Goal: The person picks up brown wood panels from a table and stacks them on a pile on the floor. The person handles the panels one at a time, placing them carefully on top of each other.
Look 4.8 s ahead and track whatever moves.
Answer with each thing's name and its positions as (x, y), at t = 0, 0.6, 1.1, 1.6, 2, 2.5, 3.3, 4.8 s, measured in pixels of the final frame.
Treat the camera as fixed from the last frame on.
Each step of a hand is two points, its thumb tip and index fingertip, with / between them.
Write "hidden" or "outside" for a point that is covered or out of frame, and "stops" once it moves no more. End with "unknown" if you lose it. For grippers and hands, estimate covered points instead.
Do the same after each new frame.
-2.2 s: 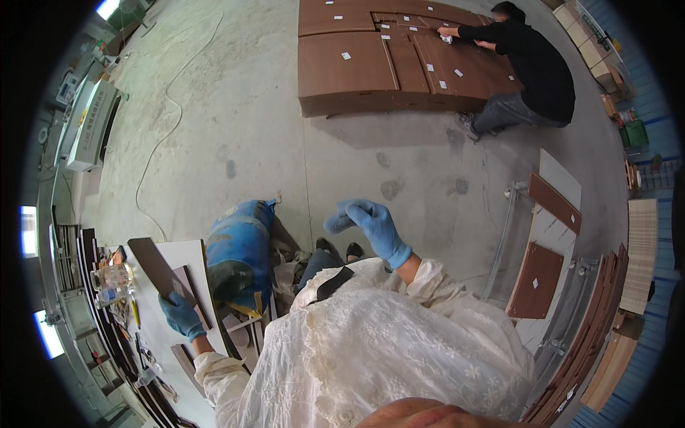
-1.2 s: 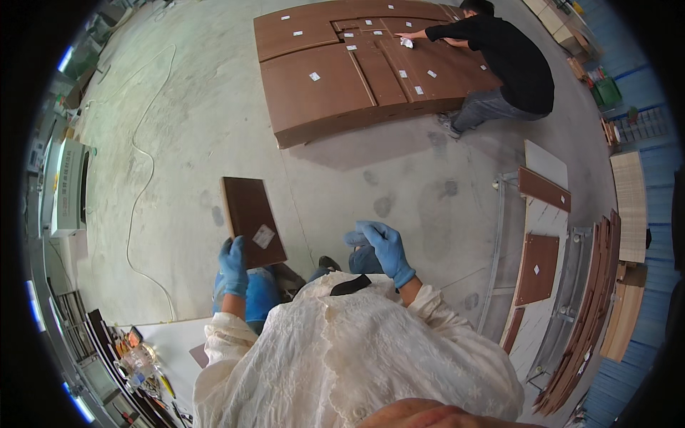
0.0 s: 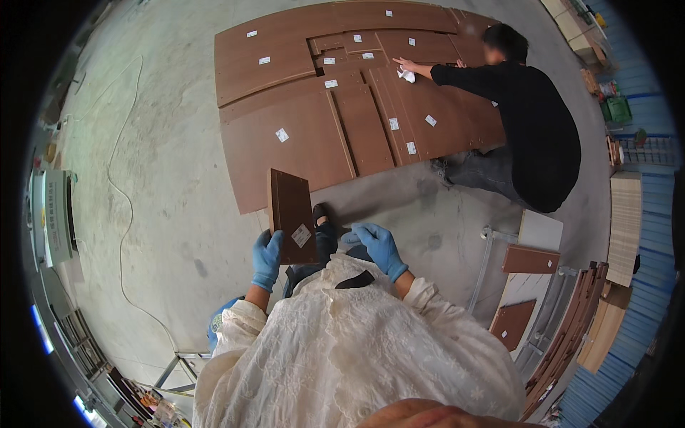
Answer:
small brown wood panel: (291, 216) (307, 165) (372, 115) (375, 89) (367, 69) (367, 51) stops
left hand: (279, 233)/(278, 232) (294, 184)/(292, 187) (355, 131)/(358, 137) (366, 99)/(367, 104) (357, 79)/(357, 82) (357, 57)/(357, 59) stops
right hand: (359, 227)/(352, 228) (365, 179)/(358, 183) (389, 131)/(386, 133) (396, 99)/(396, 97) (411, 101)/(418, 95) stops

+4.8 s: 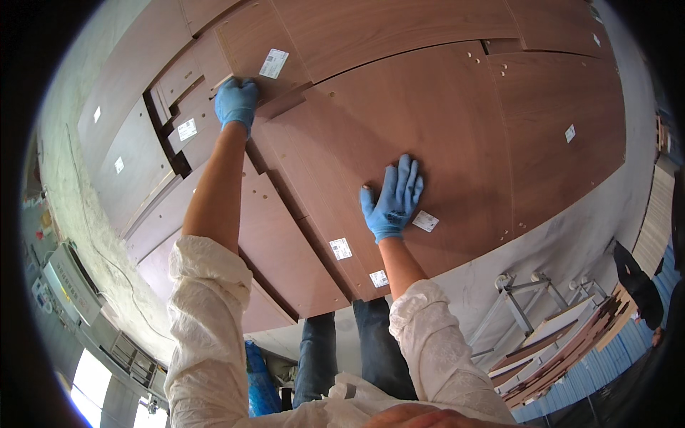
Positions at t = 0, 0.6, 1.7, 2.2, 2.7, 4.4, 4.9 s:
left hand: (248, 80)/(244, 86) (263, 82)/(251, 65) (291, 393)/(290, 390) (272, 404)/(276, 400) outside outside outside
right hand: (368, 183)/(391, 168) (370, 183)/(393, 168) (385, 245)/(403, 218) (365, 327)/(384, 314) (233, 377)/(236, 367) (253, 427)/(253, 419) outside

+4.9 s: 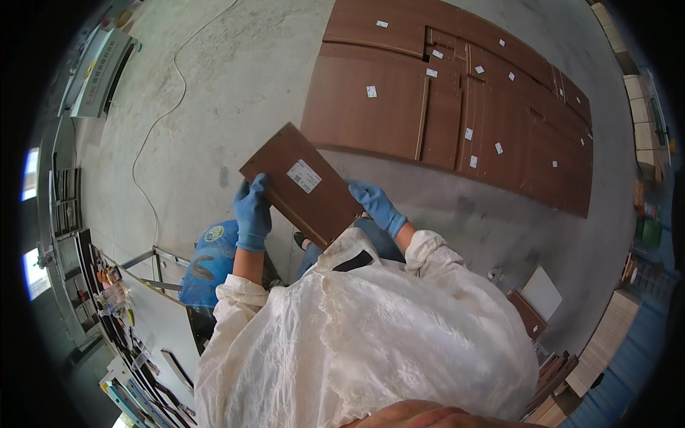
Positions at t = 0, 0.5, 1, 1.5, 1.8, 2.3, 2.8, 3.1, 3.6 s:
small brown wood panel: (302, 185) (305, 216) (284, 256) (292, 243) (281, 239) (284, 231) (265, 215) (258, 216) (258, 214)
left hand: (259, 181)/(259, 172) (262, 208)/(264, 202) (272, 278)/(278, 271) (290, 256)/(300, 251) (285, 251)/(290, 248) (292, 238)/(295, 235) (301, 262)/(300, 272) (263, 280)/(254, 294) (206, 314)/(195, 317)
right hand: (347, 191)/(341, 188) (332, 209)/(334, 213) (288, 230)/(300, 230) (278, 221)/(289, 217) (272, 225)/(278, 222) (267, 221)/(273, 215) (259, 199)/(269, 195) (253, 200)/(263, 199) (258, 201)/(264, 204)

